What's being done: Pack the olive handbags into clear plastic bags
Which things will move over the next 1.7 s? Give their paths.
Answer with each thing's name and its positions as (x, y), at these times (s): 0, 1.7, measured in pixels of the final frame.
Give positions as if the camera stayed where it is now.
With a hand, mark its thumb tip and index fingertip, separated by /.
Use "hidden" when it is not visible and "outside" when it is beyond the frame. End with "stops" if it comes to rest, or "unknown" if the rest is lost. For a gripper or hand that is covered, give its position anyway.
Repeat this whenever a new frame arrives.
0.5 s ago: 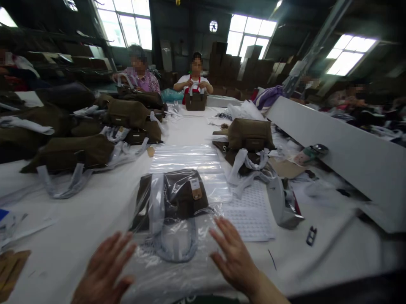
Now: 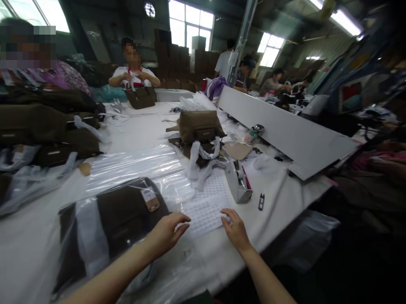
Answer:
left hand: (187, 224)/(189, 222) (211, 210)/(217, 201)
right hand: (225, 218)/(221, 212) (218, 211)/(217, 210)

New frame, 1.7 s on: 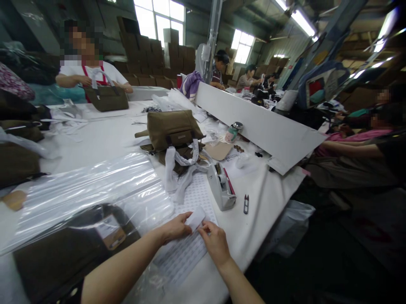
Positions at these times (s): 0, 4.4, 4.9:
olive handbag with wrapped handles: (73, 252) hidden outside
clear plastic bag: (79, 266) hidden outside

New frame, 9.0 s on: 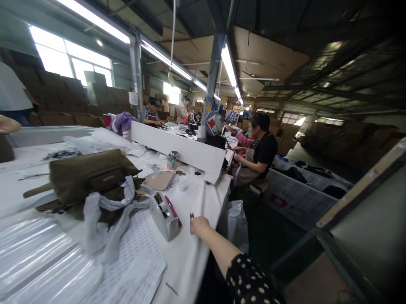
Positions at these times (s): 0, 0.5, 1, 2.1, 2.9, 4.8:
right hand: (184, 230)/(189, 227) outside unknown

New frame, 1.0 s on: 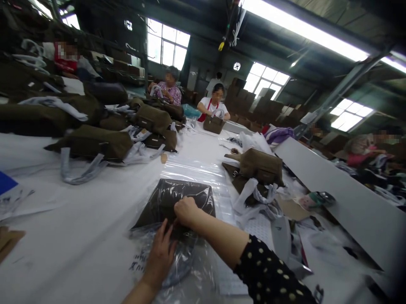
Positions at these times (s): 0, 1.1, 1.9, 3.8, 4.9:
olive handbag with wrapped handles: (178, 205) (183, 219) (177, 218) (180, 218) (180, 214)
left hand: (175, 240)/(173, 224) (139, 282)/(142, 293) (152, 268)/(155, 247) (163, 263)/(167, 243) (121, 249)/(118, 244)

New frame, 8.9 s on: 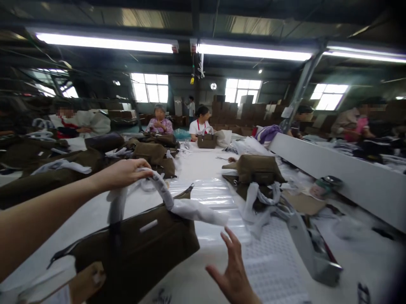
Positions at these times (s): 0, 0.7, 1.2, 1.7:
olive handbag with wrapped handles: (130, 253) (210, 279) outside outside
right hand: (212, 267)/(218, 240) outside/(249, 271) (231, 280)/(217, 275) (224, 283)/(230, 258)

